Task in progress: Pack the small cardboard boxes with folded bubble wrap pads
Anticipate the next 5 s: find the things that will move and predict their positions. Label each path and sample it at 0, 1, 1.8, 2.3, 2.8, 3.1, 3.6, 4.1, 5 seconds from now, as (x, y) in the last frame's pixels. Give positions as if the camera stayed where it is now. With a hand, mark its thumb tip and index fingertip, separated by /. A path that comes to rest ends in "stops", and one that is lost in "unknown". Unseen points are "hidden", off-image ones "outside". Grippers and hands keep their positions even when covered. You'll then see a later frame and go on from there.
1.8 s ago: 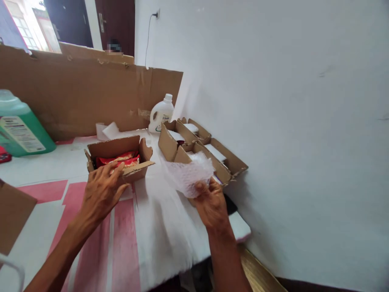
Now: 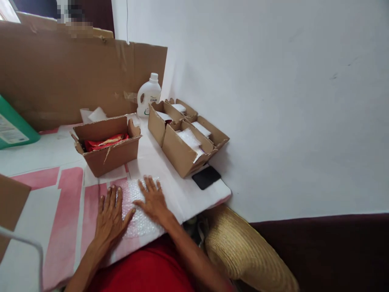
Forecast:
bubble wrap sheet: (137, 208) (129, 230) (129, 215) (128, 213) (129, 211) (124, 211) (129, 212) (130, 211) (126, 208)
left hand: (130, 210)/(121, 189) (97, 252)/(106, 239) (107, 232)/(96, 217) (108, 243)/(122, 227) (113, 240)/(122, 227) (126, 243)/(128, 227) (123, 249)/(123, 231) (120, 241)/(124, 238) (122, 230)/(117, 212)
right hand: (133, 201)/(139, 181) (163, 217)/(160, 218) (160, 207)/(162, 214) (150, 216)/(148, 208) (145, 227)/(141, 222) (145, 207)/(146, 211) (134, 246)/(126, 236) (133, 239)/(130, 237) (142, 216)/(142, 223)

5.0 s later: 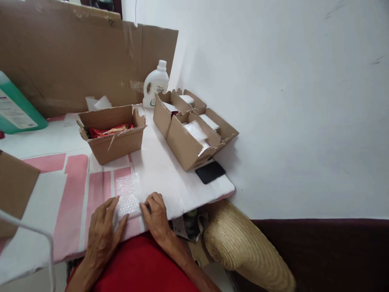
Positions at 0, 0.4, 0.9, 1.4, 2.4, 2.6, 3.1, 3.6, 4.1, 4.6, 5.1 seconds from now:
cardboard box with red packets: (112, 134) (112, 134) (112, 134) (112, 134) (109, 135) (108, 132) (115, 136) (115, 142) (125, 128) (152, 120) (154, 118)
bubble wrap sheet: (129, 195) (130, 194) (133, 187) (133, 188) (109, 128) (109, 127) (114, 127) (116, 133) (130, 121) (153, 115) (155, 114)
left hand: (124, 216)/(120, 199) (123, 215)/(127, 208) (127, 195)/(127, 179) (128, 198)/(131, 185) (81, 143)/(83, 136) (78, 144)/(79, 136) (92, 151)/(90, 142) (85, 152)/(88, 142) (93, 120)/(101, 117) (140, 116)/(134, 113) (131, 114)/(124, 107)
right hand: (143, 204)/(144, 210) (142, 213)/(140, 200) (141, 184)/(141, 184) (136, 199)/(133, 185) (114, 137)/(118, 134) (111, 130)/(117, 133) (146, 130)/(137, 129) (143, 152)/(142, 141) (139, 159)/(153, 139) (152, 149)/(160, 136) (139, 151)/(136, 143)

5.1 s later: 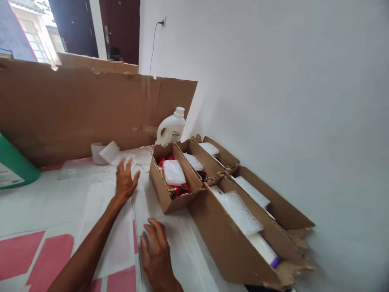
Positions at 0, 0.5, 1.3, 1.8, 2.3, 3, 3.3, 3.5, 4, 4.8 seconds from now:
cardboard box with brown item: hidden hidden outside outside (70, 249) stops
long bubble wrap sheet: (132, 161) (94, 168) (79, 181) hidden hidden hidden hidden hidden hidden hidden
left hand: (140, 170)/(133, 160) (102, 171)/(104, 167) outside outside outside unknown
right hand: (147, 237)/(143, 222) (111, 170)/(112, 161) (115, 136)/(115, 139) (192, 232)/(192, 229) unknown

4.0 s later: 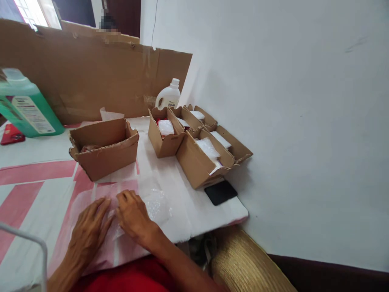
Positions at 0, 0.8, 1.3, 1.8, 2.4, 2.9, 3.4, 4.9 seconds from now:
long bubble wrap sheet: (119, 217) (123, 218) (117, 238) (118, 221) (115, 219) (114, 219) (117, 219) (137, 209)
left hand: (109, 218)/(110, 201) (110, 249)/(103, 216) (62, 277)/(80, 257) (74, 246)/(73, 243) (77, 234)/(69, 224) (113, 251)/(117, 229) (113, 251)/(118, 229) unknown
right hand: (117, 207)/(115, 201) (152, 209)/(156, 184) (171, 252)/(161, 228) (167, 211)/(169, 217) (164, 205)/(169, 216) (171, 206)/(169, 209) (131, 243)/(140, 210) (109, 253)/(114, 233)

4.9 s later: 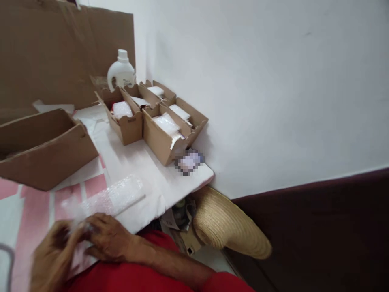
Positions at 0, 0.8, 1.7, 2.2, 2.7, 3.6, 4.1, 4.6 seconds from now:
long bubble wrap sheet: (103, 204) (110, 199) (103, 206) (133, 191) (132, 189) (41, 135) (35, 128) (157, 202)
right hand: (80, 257)/(83, 236) (95, 249)/(97, 248) (99, 233)/(103, 216) (118, 204)/(117, 204) (189, 178)/(189, 181) (52, 149)/(37, 139) (26, 135)/(43, 136) (127, 233)/(147, 231)

